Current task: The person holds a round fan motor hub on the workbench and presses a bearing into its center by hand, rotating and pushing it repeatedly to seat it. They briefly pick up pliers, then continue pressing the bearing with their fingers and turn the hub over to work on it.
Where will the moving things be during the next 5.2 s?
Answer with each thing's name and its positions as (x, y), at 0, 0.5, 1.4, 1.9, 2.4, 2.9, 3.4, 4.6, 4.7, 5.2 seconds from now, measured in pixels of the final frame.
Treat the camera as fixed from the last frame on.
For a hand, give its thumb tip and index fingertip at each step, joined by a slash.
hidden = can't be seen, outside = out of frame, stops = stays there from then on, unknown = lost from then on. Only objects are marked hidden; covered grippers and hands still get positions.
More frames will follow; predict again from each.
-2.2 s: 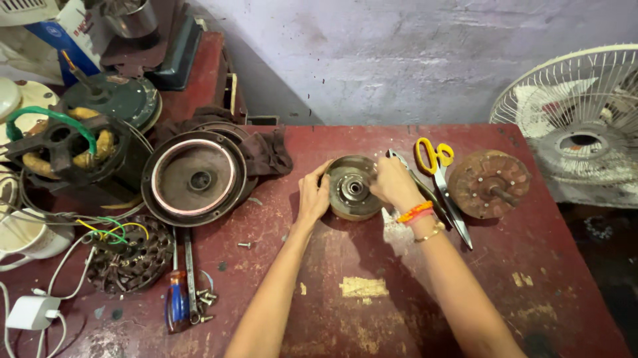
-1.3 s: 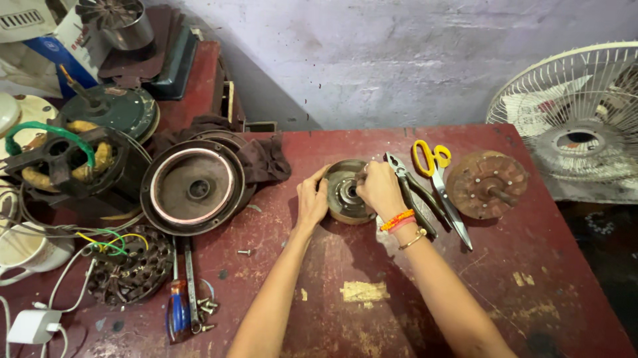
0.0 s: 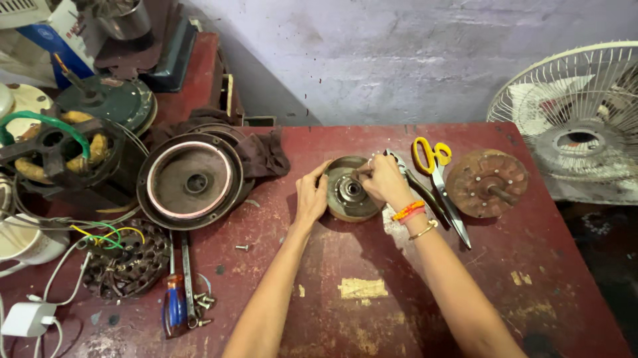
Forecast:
small piece of sandpaper: (360, 174) (365, 173) (357, 172) (354, 172) (367, 173) (360, 172) (376, 181) (357, 172) (363, 173) (338, 175)
right hand: (365, 174)/(361, 169) (368, 179)/(362, 174) (365, 179)/(359, 176) (366, 184)/(366, 181) (367, 180)/(372, 178) (364, 177)/(360, 171) (372, 188)/(368, 184) (364, 178)/(355, 173) (363, 179)/(355, 173) (354, 185)/(347, 182)

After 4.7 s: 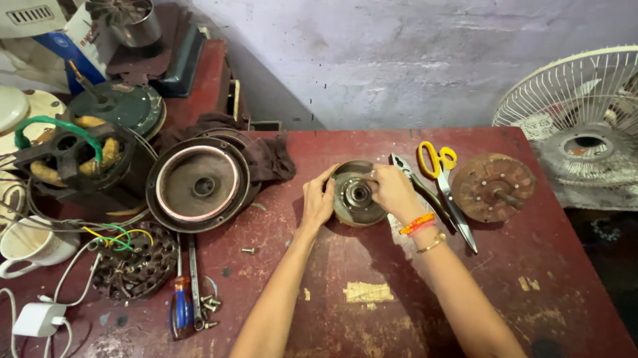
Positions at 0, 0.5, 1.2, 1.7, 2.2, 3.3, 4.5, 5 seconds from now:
small piece of sandpaper: (368, 177) (343, 179) (365, 175) (353, 177) (346, 179) (342, 181) (376, 184) (376, 184)
right hand: (368, 184)/(360, 177) (359, 189)/(352, 186) (373, 185)/(360, 177) (367, 188)/(362, 185) (360, 186)/(350, 181) (364, 191)/(347, 188) (381, 191)/(374, 183) (375, 188)/(379, 183)

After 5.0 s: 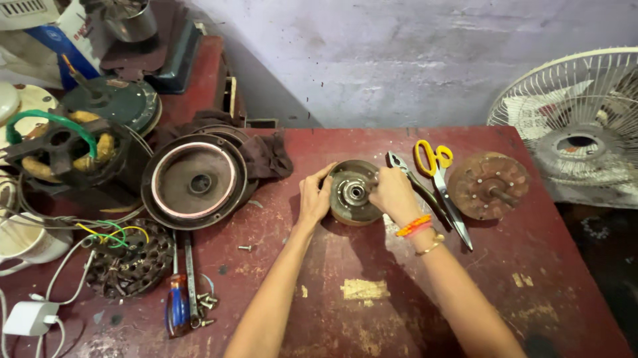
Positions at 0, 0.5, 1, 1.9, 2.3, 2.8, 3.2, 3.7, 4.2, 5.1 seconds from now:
small piece of sandpaper: (372, 183) (364, 177) (370, 183) (374, 184) (363, 178) (366, 176) (342, 179) (351, 176) (342, 182) (376, 191)
right hand: (372, 186)/(375, 182) (367, 183)/(364, 175) (371, 185)/(369, 180) (370, 187)/(368, 180) (366, 179)/(364, 171) (367, 181)/(358, 175) (357, 188)/(340, 183) (364, 181)/(351, 177) (358, 191)/(341, 188) (377, 195)/(378, 193)

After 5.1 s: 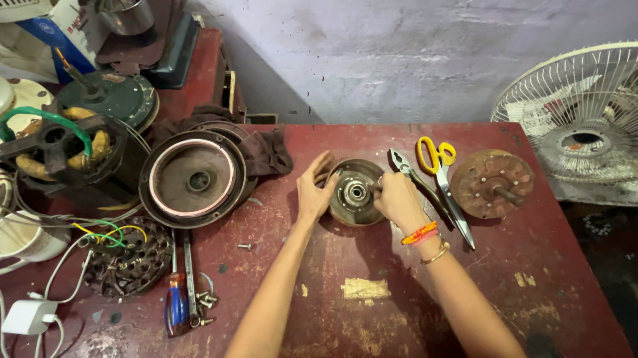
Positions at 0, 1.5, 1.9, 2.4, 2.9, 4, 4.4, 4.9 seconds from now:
small piece of sandpaper: (377, 187) (375, 187) (365, 184) (372, 183) (366, 179) (351, 184) (351, 175) (372, 169)
right hand: (378, 192)/(379, 189) (369, 188)/(367, 183) (369, 183)/(364, 174) (372, 187)/(373, 183) (369, 182)/(364, 172) (363, 193)/(348, 187) (360, 188)/(349, 183) (368, 176)/(366, 159)

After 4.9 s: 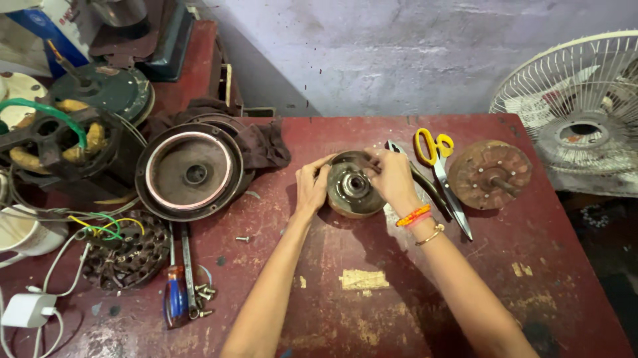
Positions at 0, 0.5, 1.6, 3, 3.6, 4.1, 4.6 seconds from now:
small piece of sandpaper: (370, 162) (340, 159) (344, 156) hidden hidden hidden hidden
right hand: (366, 169)/(364, 152) (353, 166)/(340, 160) (366, 173)/(349, 156) (341, 181)/(336, 181) (342, 176)/(341, 177) stops

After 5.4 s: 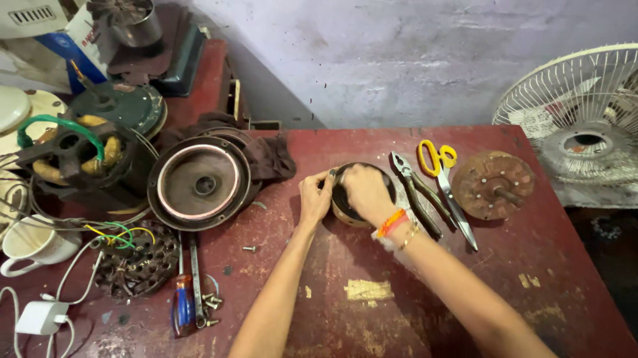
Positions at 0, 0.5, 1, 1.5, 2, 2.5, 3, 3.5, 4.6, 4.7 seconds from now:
round metal motor hub with bearing: (361, 195) (359, 195) (361, 196) (359, 194) (359, 194) (358, 193) (358, 193) (361, 193) (355, 182) (355, 181)
small piece of sandpaper: hidden hidden hidden (348, 180) (345, 178) (342, 176) (339, 174) (380, 203) (364, 201) (381, 183)
left hand: (332, 172)/(335, 167) (332, 172)/(336, 166) (333, 172)/(337, 164) (335, 174)/(336, 160) (332, 177)/(338, 163) (331, 177)/(336, 163) (335, 174)/(337, 158) (369, 231)/(367, 206) (358, 217)/(360, 208) (358, 218)/(364, 209)
right hand: (353, 185)/(351, 185) (350, 183)/(347, 181) (351, 185)/(348, 185) (361, 186)/(351, 181) (360, 185)/(351, 182) (357, 181)/(354, 179) (360, 183)/(347, 176) (392, 207)/(381, 202) (376, 207)/(368, 197) (384, 199)/(378, 189)

